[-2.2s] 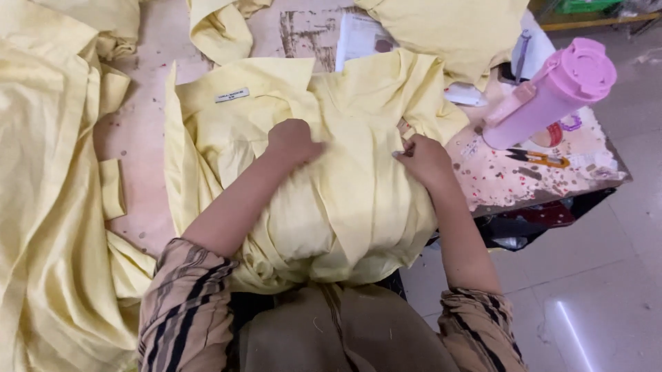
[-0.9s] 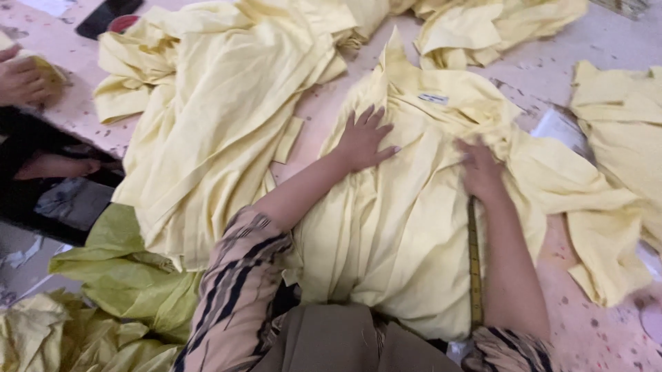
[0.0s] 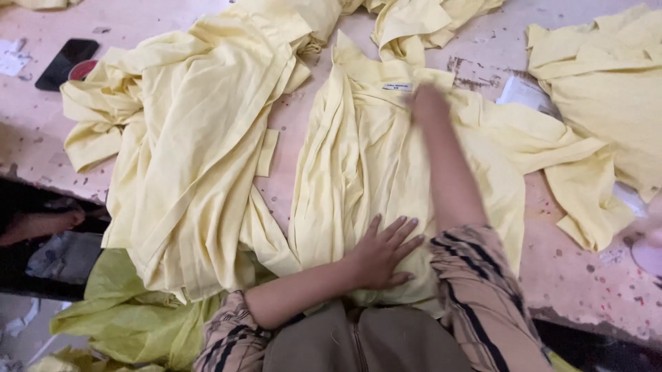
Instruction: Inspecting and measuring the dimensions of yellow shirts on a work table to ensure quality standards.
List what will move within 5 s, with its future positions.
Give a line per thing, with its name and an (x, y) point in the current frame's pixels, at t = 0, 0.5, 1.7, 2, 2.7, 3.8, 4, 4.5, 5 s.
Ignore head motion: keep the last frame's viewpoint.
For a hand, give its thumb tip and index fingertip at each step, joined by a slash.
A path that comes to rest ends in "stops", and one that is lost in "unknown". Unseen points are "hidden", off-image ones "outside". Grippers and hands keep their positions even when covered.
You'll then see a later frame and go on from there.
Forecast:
pale yellow collared shirt: (414, 181) (402, 188) (421, 189) (427, 197) (432, 199) (417, 207) (413, 208) (424, 202) (427, 210)
multicolored measuring tape: hidden hidden (447, 204) (474, 269) (484, 303) (574, 309) (549, 326) hidden hidden
left hand: (413, 281)/(423, 239) (366, 243)/(375, 239) (410, 255)/(398, 256) (330, 209)/(310, 205) (339, 151)/(338, 129) (319, 180)/(315, 170) (433, 198)/(433, 187) (459, 208)/(458, 174) (456, 205)/(455, 169)
right hand: (407, 90)/(417, 94) (381, 85)/(396, 84) (424, 91)/(440, 90) (412, 160)/(412, 144) (408, 225)/(409, 194) (607, 221)/(587, 221) (577, 217)/(574, 218) (557, 205)/(565, 194) (560, 275)/(559, 275)

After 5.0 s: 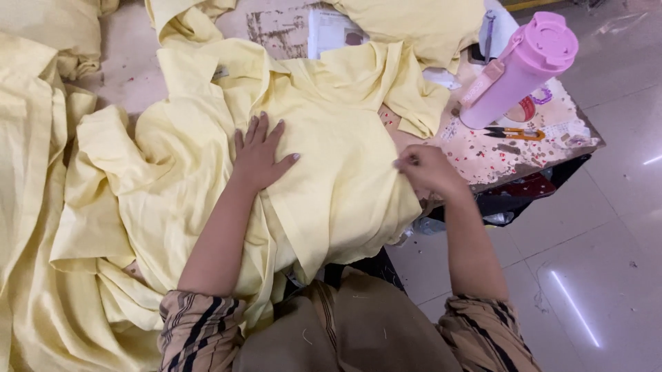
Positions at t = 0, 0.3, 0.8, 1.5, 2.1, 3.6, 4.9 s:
pale yellow collared shirt: (274, 176) (273, 174) (266, 177) (268, 178) (268, 178) (268, 175) (285, 166)
left hand: (298, 157)/(283, 124) (301, 163)/(284, 126) (301, 166)/(284, 127) (301, 172)/(284, 128) (300, 175)/(283, 129) (252, 242)/(250, 246) (321, 252)/(300, 219)
right hand: (399, 171)/(401, 171) (409, 174)/(413, 160) (372, 119)/(388, 104) (430, 177)/(426, 175) (357, 93)/(355, 86) (227, 99)/(228, 106) (242, 95)/(247, 80)

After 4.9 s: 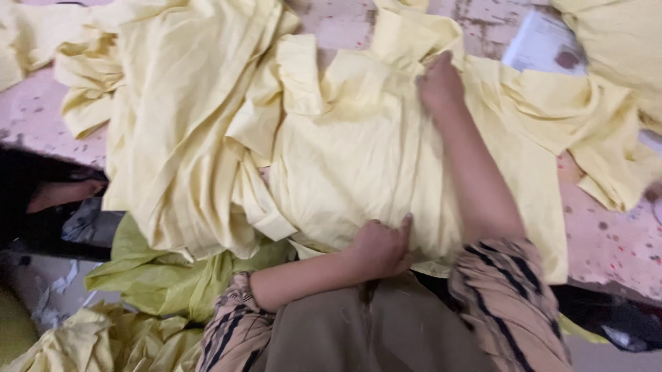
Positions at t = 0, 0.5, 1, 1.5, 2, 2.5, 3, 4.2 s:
pale yellow collared shirt: (424, 160) (428, 165) (426, 162) (423, 162) (421, 159) (429, 162) (417, 148) (425, 146)
left hand: (416, 257)/(410, 215) (319, 144)/(313, 142) (289, 118)/(285, 126) (289, 171)/(293, 168) (316, 114)/(304, 93) (395, 73)/(381, 64) (404, 40)/(392, 17) (435, 54)/(434, 54)
right hand: (419, 75)/(433, 63) (409, 115)/(413, 103) (406, 120)/(409, 106) (407, 121)/(409, 107) (404, 122)/(406, 108) (452, 85)/(454, 77) (438, 74)/(436, 61) (443, 81)/(444, 56)

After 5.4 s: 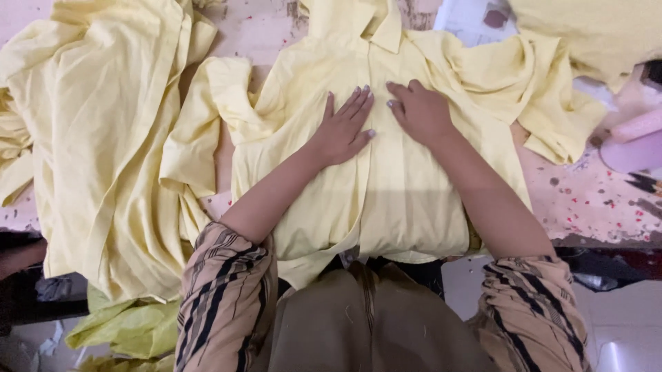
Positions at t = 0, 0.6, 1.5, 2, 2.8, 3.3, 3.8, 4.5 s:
multicolored measuring tape: (473, 236) (447, 194) (452, 201) (455, 205) (537, 221) (530, 220) hidden hidden
left hand: (373, 130)/(373, 95) (370, 194)/(352, 183) (375, 188)/(371, 179) (368, 154)/(370, 124) (370, 154)/(361, 122) (369, 156)/(359, 122) (371, 155)/(363, 121) (241, 141)/(229, 143)
right hand: (393, 100)/(390, 85) (370, 78)/(386, 83) (371, 88)/(373, 90) (424, 78)/(433, 74) (504, 127)/(516, 136) (509, 128)/(520, 119) (387, 115)/(388, 115) (370, 122)/(372, 118)

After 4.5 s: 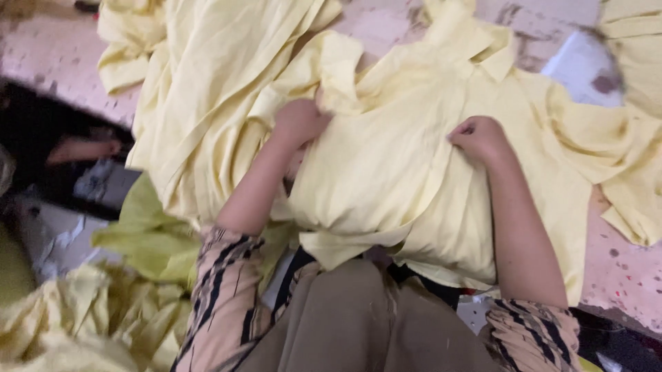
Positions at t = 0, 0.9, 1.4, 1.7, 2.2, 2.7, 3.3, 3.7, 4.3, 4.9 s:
multicolored measuring tape: hidden hidden hidden (396, 208) (400, 213) (394, 207) (387, 202) (392, 209) (446, 143) (462, 152)
left hand: (332, 118)/(318, 117) (317, 114)/(314, 105) (311, 108)/(314, 102) (314, 111)/(312, 105) (311, 111)/(311, 105) (310, 110)/(311, 103) (309, 111)/(311, 105) (312, 112)/(312, 104) (316, 113)/(315, 106) (319, 112)/(316, 105)
right hand: (451, 140)/(453, 138) (451, 141)/(454, 139) (404, 113)/(403, 112) (320, 112)/(322, 104) (329, 109)/(344, 102) (327, 120)/(328, 110) (330, 124)/(325, 120) (328, 118)/(333, 106) (544, 166)/(550, 156) (600, 192)/(605, 186)

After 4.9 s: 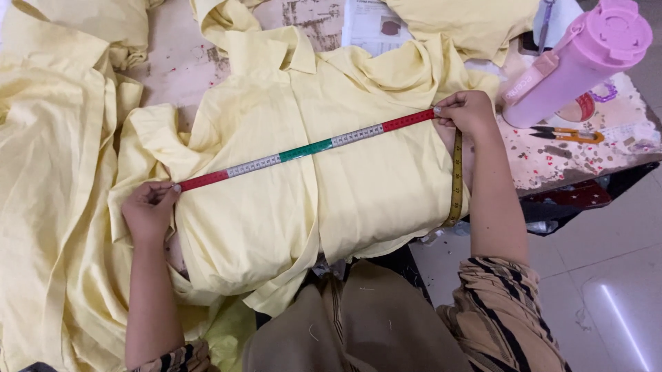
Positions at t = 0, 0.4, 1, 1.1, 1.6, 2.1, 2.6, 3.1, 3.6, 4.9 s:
multicolored measuring tape: (321, 146) (315, 145) (313, 168) (396, 215) (454, 190) (457, 187) (402, 76) (263, 131) (267, 133) (268, 136)
left hand: (178, 187)/(170, 184) (174, 187)/(166, 183) (299, 168)/(295, 162) (307, 161)/(303, 145) (326, 164)/(313, 142) (328, 159)/(311, 121) (312, 147)/(304, 113) (184, 133)/(176, 133) (155, 118)/(149, 111) (121, 140)/(122, 147)
right hand: (436, 113)/(437, 106) (434, 112)/(437, 107) (307, 184)/(299, 162) (336, 138)/(332, 137) (418, 110)/(426, 111) (423, 112)/(428, 105) (385, 86)/(390, 81) (264, 138)/(269, 135) (269, 135)/(268, 121) (271, 139)/(268, 122)

